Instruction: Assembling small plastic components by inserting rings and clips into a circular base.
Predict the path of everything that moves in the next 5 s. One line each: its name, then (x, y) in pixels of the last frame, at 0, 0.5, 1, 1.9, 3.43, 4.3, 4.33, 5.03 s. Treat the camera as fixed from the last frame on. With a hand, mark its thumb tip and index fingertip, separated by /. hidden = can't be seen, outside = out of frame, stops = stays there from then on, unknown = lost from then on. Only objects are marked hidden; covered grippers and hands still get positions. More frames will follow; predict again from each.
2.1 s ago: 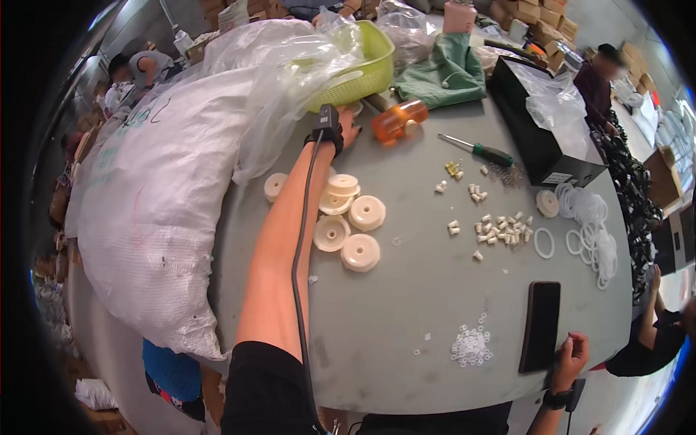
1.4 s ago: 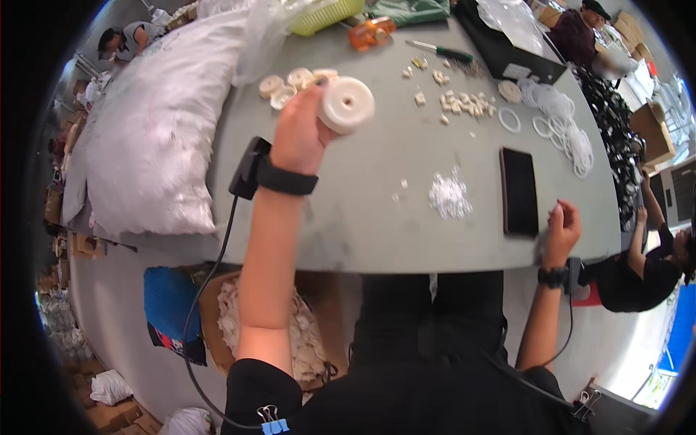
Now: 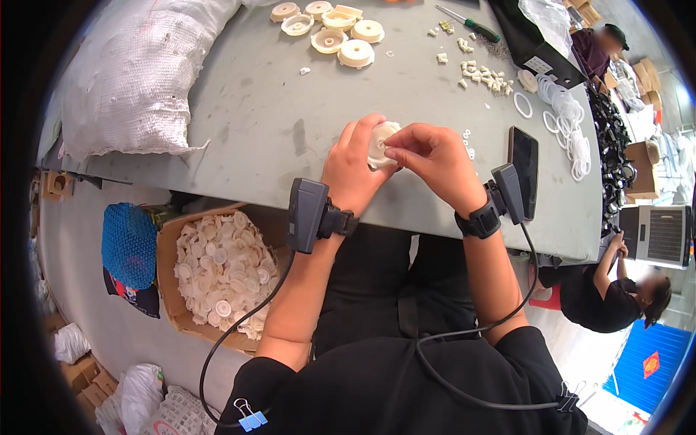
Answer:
cream round plastic base: (383, 145) (381, 138) (374, 135) (379, 133) (375, 124) (369, 115) stops
small cream plastic pin: hidden hidden (466, 81) (380, 136) (377, 130) (374, 120) stops
left hand: (401, 164)/(380, 119) (377, 151)/(377, 119) (370, 141)/(370, 115) (387, 147)/(380, 118) (380, 134)/(374, 112) (378, 129)/(369, 110) stops
right hand: (393, 152)/(392, 147) (391, 145)/(392, 141) (459, 82)/(466, 80) (390, 144)/(388, 140) (384, 130)/(382, 126) (384, 125)/(380, 119) (383, 126)/(380, 120) (379, 130)/(377, 125)

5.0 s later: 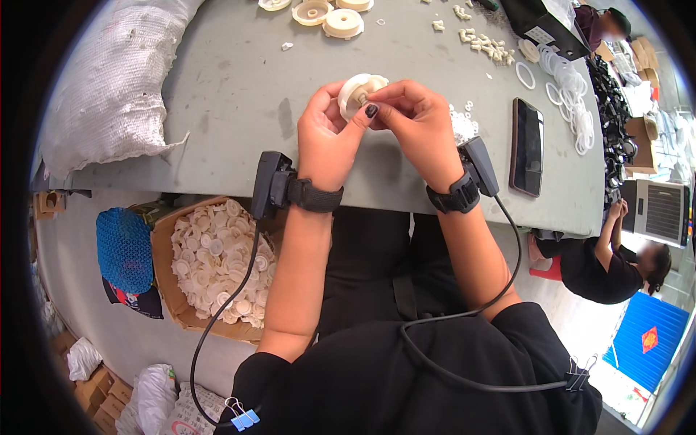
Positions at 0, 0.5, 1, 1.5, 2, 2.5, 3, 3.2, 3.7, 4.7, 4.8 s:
cream round plastic base: (362, 95) (359, 93) (362, 92) (355, 93) (356, 90) (356, 90) (359, 92) (362, 94) (369, 98) (361, 114) (357, 114)
left hand: (372, 105)/(359, 84) (368, 101)/(357, 82) (356, 104)/(358, 83) (344, 104)/(349, 85) (353, 106)/(351, 81) (368, 103)/(359, 80) (374, 102)/(363, 83) (372, 103)/(364, 85) (377, 107)/(369, 95) (365, 120)/(365, 85) (361, 121)/(362, 82)
right hand: (374, 105)/(372, 100) (373, 102)/(370, 96) (372, 104)/(368, 96) (372, 106)/(366, 98) (378, 100)/(370, 96) (377, 100)/(371, 95) (375, 101)/(371, 96) (374, 103)/(372, 98) (381, 106)/(388, 93) (478, 107)/(478, 103) (477, 107)/(478, 103)

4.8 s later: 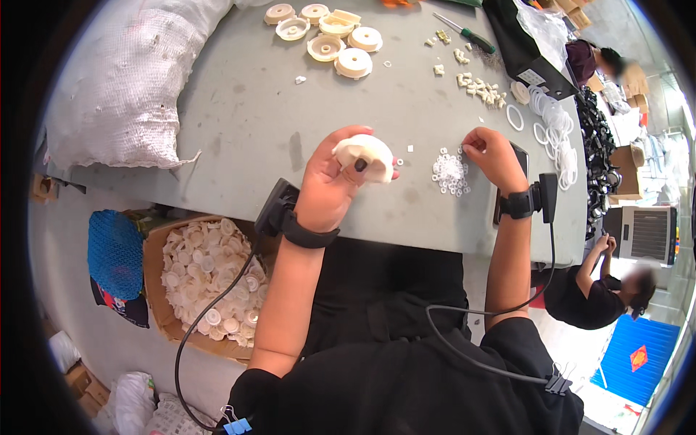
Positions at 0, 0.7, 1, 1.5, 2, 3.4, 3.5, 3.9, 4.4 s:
cream round plastic base: (364, 158) (436, 274) (462, 273) (450, 269) (382, 164) (377, 186) (372, 188) (398, 192) (398, 192)
translucent white sealing ring: (514, 117) (514, 117) (514, 117) (514, 117) (514, 117) (514, 117) (514, 117) (492, 115) (394, 202)
small cream plastic pin: hidden (453, 245) (474, 251) (462, 251) hidden hidden hidden hidden hidden
small white washer: (462, 149) (445, 241) (467, 249) (450, 249) hidden hidden hidden hidden hidden
left hand: (368, 164)/(369, 127) (413, 256)/(423, 235) (440, 254)/(455, 241) (425, 244)/(438, 231) (378, 188)/(392, 157) (383, 203)/(377, 166) (377, 205)/(371, 168) (415, 197)/(378, 141) (382, 201)/(369, 173)
right hand: (468, 149)/(469, 145) (452, 250)/(459, 235) (474, 255)/(482, 241) (458, 256)/(467, 247) (476, 206)/(477, 199) (529, 125)/(532, 120) (521, 120)/(524, 120) (508, 114)/(509, 112) (413, 205)/(416, 192)

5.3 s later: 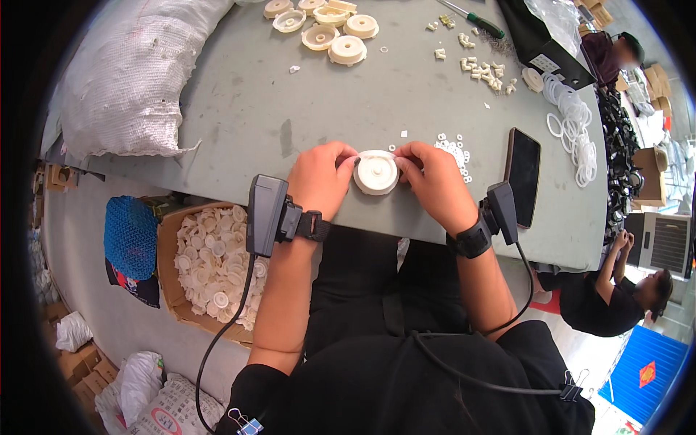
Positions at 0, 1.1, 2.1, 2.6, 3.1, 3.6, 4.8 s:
cream round plastic base: (376, 173) (231, 266) hidden hidden hidden hidden hidden
cream round plastic base: (347, 49) (347, 49) (348, 59) (401, 181) (409, 176) (409, 176) (404, 163)
translucent white sealing ring: (376, 166) (232, 264) hidden hidden hidden hidden hidden
translucent white sealing ring: (555, 125) hidden (549, 124) (547, 133) (401, 198) (405, 175) (404, 160)
left hand: (350, 158)/(348, 159) (240, 273)/(219, 263) (349, 77)/(346, 53) (399, 204)/(391, 153) (378, 185)/(375, 170) (374, 167)/(374, 159) (375, 144)/(368, 148)
right hand: (400, 163)/(398, 160) (404, 191)/(401, 185) (552, 129)/(559, 134) (551, 142)/(552, 137) (418, 198)/(419, 183) (425, 176)/(423, 167) (424, 148)/(427, 150)

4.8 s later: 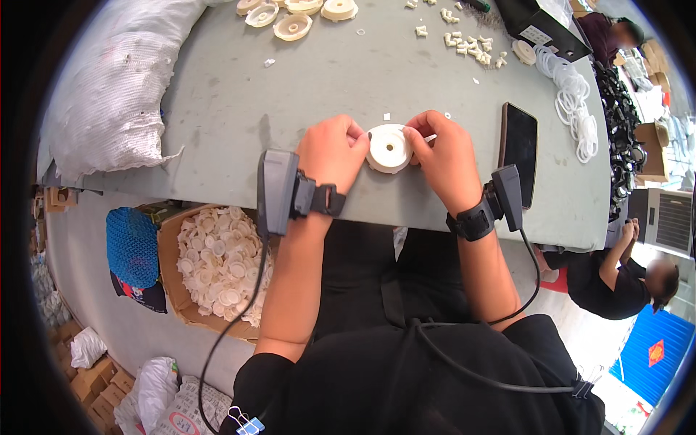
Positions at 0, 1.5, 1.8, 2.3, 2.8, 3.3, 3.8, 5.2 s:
cream round plastic base: (388, 148) (201, 103) stops
cream round plastic base: (293, 28) (298, 26) (334, 54) (379, 164) (370, 162) (371, 160) (368, 157) (243, 111)
cream round plastic base: (339, 10) (339, 10) (339, 10) (339, 10) (339, 10) (339, 10) (339, 10) (340, 24)
translucent white sealing ring: (389, 145) (201, 103) stops
translucent white sealing ring: hidden (566, 103) (566, 100) (455, 135) (373, 178) (371, 160) (368, 157) (243, 111)
left hand: (359, 131)/(352, 136) (311, 36)/(297, 15) (322, 37)/(329, 47) (374, 141)/(375, 125) (359, 174)/(359, 154) (344, 152)/(346, 141) (348, 136)/(340, 135) (347, 38)/(327, 16)
right hand: (411, 131)/(415, 132) (554, 106)/(559, 109) (554, 103)/(556, 104) (475, 134)/(462, 130) (393, 174)/(392, 164) (396, 153)/(396, 148) (392, 142)/(395, 139) (549, 116)/(555, 114)

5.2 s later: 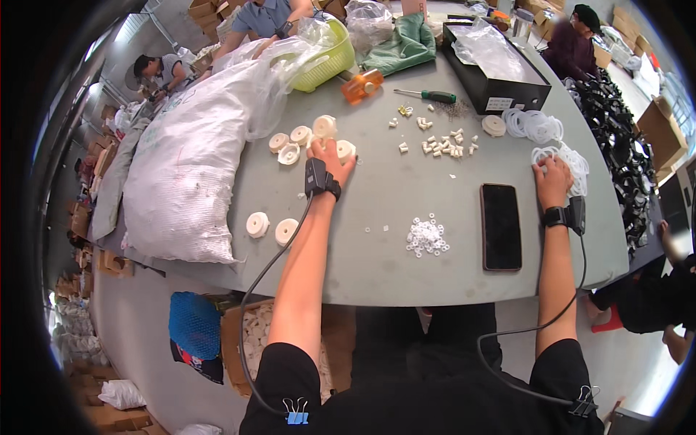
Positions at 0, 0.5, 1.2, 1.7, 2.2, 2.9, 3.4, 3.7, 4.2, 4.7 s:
cream round plastic base: (344, 151) (368, 240) (374, 259) (380, 261) (378, 260) (378, 259) (375, 253) (373, 251) (367, 258) (367, 261)
cream round plastic base: (324, 126) (375, 185) (410, 203) stops
cream round plastic base: (316, 144) (348, 196) stops
translucent white sealing ring: (543, 157) (520, 153) (379, 267) (383, 271) (378, 267) (375, 254) (373, 249) (372, 251) (366, 259) (367, 261)
left hand: (352, 160)/(334, 144) (377, 255)/(358, 225) (374, 274)/(374, 266) (370, 284)/(374, 270) (369, 272)/(362, 253) (357, 258)/(355, 253) (356, 247)/(352, 245) (349, 244)/(347, 241) (350, 248)/(350, 245) (350, 253)/(353, 242)
right hand: (535, 168)/(541, 163) (525, 164)/(520, 161) (395, 261)/(388, 262) (398, 264)/(399, 255) (397, 264)/(399, 257) (393, 251)/(396, 248) (388, 242)/(396, 244) (386, 243)/(392, 240) (382, 246)/(383, 244) (381, 247)/(384, 244)

